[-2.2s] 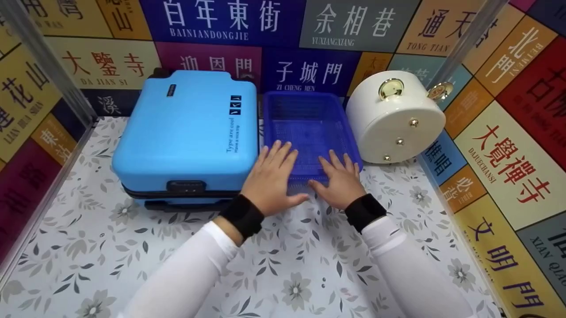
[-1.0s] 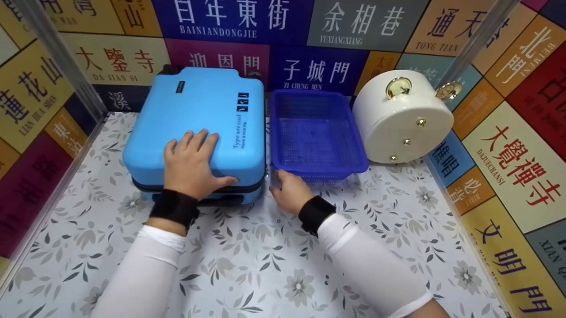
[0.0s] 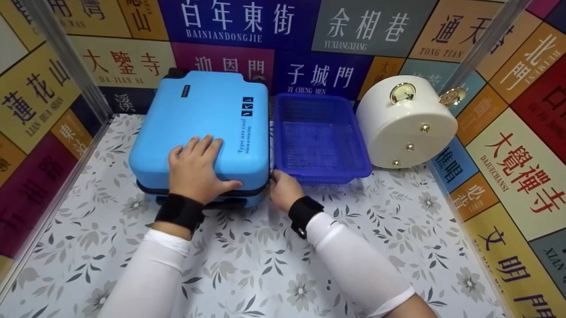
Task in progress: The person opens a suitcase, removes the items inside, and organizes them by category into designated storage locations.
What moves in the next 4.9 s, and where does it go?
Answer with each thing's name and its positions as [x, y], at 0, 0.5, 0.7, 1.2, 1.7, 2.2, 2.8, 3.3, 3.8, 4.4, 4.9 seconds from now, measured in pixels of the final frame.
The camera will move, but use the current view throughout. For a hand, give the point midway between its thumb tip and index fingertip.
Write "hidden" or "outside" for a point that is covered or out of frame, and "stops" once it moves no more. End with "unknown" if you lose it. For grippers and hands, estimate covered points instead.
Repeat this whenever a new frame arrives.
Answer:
right hand: [274, 176] [276, 181] [275, 179] [270, 180] [273, 182] [280, 180] [279, 182] [271, 187] [275, 177] stops

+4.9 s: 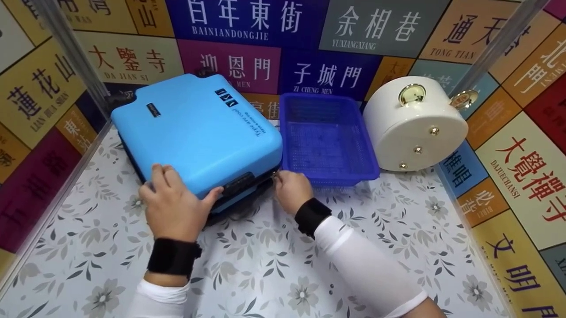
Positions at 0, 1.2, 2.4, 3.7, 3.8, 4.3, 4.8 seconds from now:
left hand: [199, 174] [208, 168] [217, 172] [222, 182] [220, 183] [232, 175] [225, 172]
right hand: [281, 178] [284, 173] [270, 168] [270, 170] [270, 170] [265, 176] [267, 174]

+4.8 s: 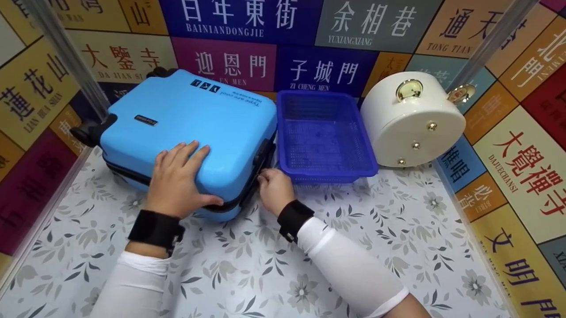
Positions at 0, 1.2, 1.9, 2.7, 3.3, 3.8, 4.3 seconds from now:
left hand: [222, 170] [227, 157] [232, 154] [204, 145] [165, 138] [163, 141] [169, 146]
right hand: [264, 172] [271, 174] [275, 173] [274, 183] [274, 181] [273, 183] [280, 178]

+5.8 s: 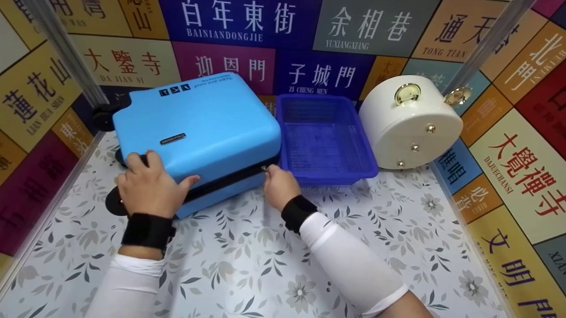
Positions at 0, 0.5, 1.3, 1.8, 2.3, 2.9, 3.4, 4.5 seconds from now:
light blue hard-shell suitcase: [195, 140] [194, 141] [198, 137] [202, 134] [204, 133] [206, 132] [206, 131] [214, 133]
left hand: [182, 164] [184, 169] [207, 155] [220, 152] [229, 153] [217, 154] [221, 155] [251, 148]
right hand: [272, 173] [268, 169] [263, 167] [266, 167] [270, 165] [272, 167] [272, 168] [286, 169]

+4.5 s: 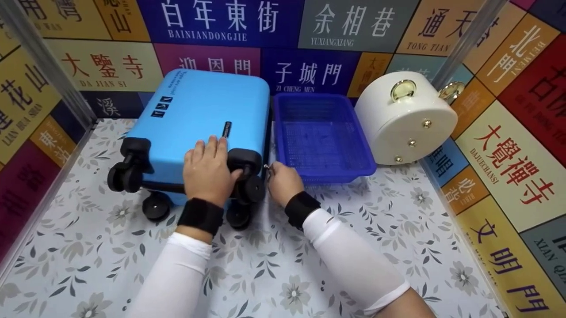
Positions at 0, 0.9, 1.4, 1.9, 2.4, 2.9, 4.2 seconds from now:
light blue hard-shell suitcase: [200, 136] [203, 136] [210, 136] [213, 135] [215, 135] [211, 135] [199, 136]
left hand: [239, 150] [186, 144] [196, 143] [200, 144] [204, 146] [200, 154] [197, 155]
right hand: [276, 169] [282, 174] [289, 179] [283, 182] [277, 180] [280, 174] [279, 164]

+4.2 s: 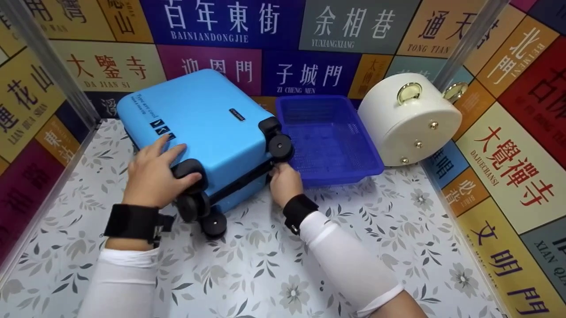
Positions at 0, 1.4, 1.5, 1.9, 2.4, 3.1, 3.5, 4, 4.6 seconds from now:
light blue hard-shell suitcase: [200, 136] [186, 138] [184, 138] [184, 138] [186, 137] [188, 138] [184, 140] [179, 146] [180, 149]
left hand: [198, 154] [207, 155] [210, 154] [212, 169] [214, 168] [218, 161] [216, 162] [227, 162] [233, 161]
right hand: [279, 164] [260, 170] [263, 167] [268, 165] [267, 169] [272, 172] [270, 179] [274, 179] [275, 183]

